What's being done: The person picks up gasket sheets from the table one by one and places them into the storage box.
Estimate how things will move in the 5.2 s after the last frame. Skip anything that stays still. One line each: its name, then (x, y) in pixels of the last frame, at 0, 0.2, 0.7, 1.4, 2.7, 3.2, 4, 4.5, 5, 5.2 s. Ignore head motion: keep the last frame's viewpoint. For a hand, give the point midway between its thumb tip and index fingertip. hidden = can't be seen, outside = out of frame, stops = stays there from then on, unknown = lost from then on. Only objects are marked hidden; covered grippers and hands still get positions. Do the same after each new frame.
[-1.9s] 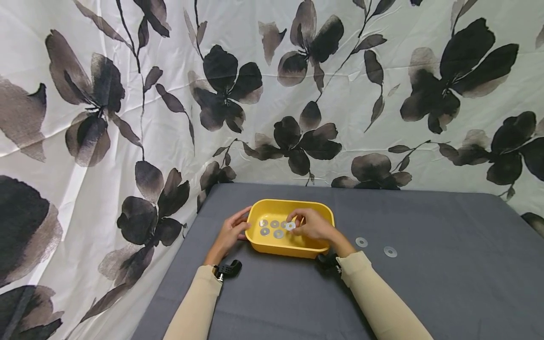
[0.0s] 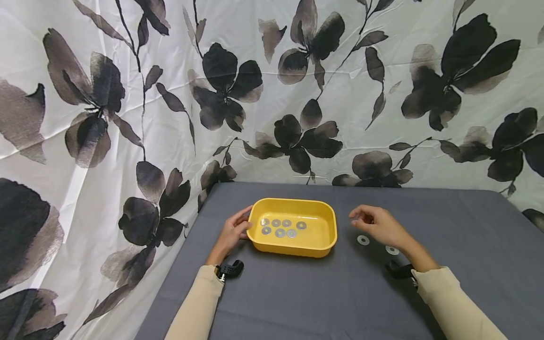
silver metal washer gasket: (392, 249) (392, 249) (392, 249) (392, 249) (393, 249) (376, 238) (356, 226) (341, 223) (325, 218) (316, 216)
right hand: (358, 221) (379, 227) (397, 247) (399, 252) (396, 253) (381, 240) (360, 229) (346, 225) (329, 220) (320, 219)

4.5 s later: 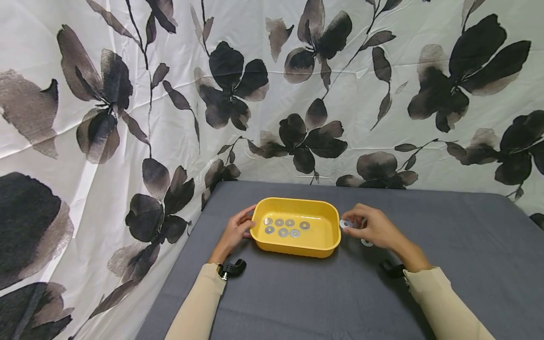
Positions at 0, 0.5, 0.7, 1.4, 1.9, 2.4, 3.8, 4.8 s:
silver metal washer gasket: (345, 224) (328, 218) (319, 216) (288, 223) (275, 229) (271, 233) (271, 238) (271, 238)
right hand: (350, 226) (333, 221) (324, 219) (292, 226) (279, 230) (274, 235) (338, 215) (374, 241)

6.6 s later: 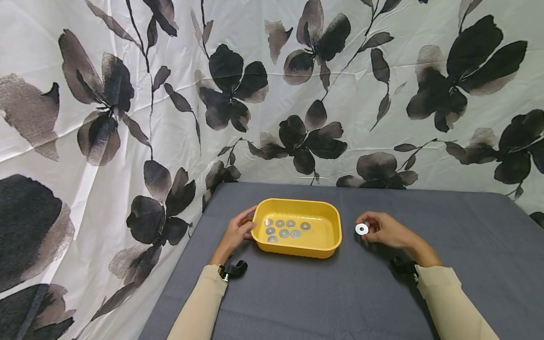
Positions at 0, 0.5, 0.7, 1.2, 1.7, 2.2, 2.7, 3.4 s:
silver metal washer gasket: (361, 229) (355, 221) (353, 221) (344, 221) (331, 221) (312, 220) (297, 225) (288, 232)
right hand: (366, 233) (361, 225) (358, 225) (350, 225) (336, 224) (317, 224) (302, 228) (293, 236)

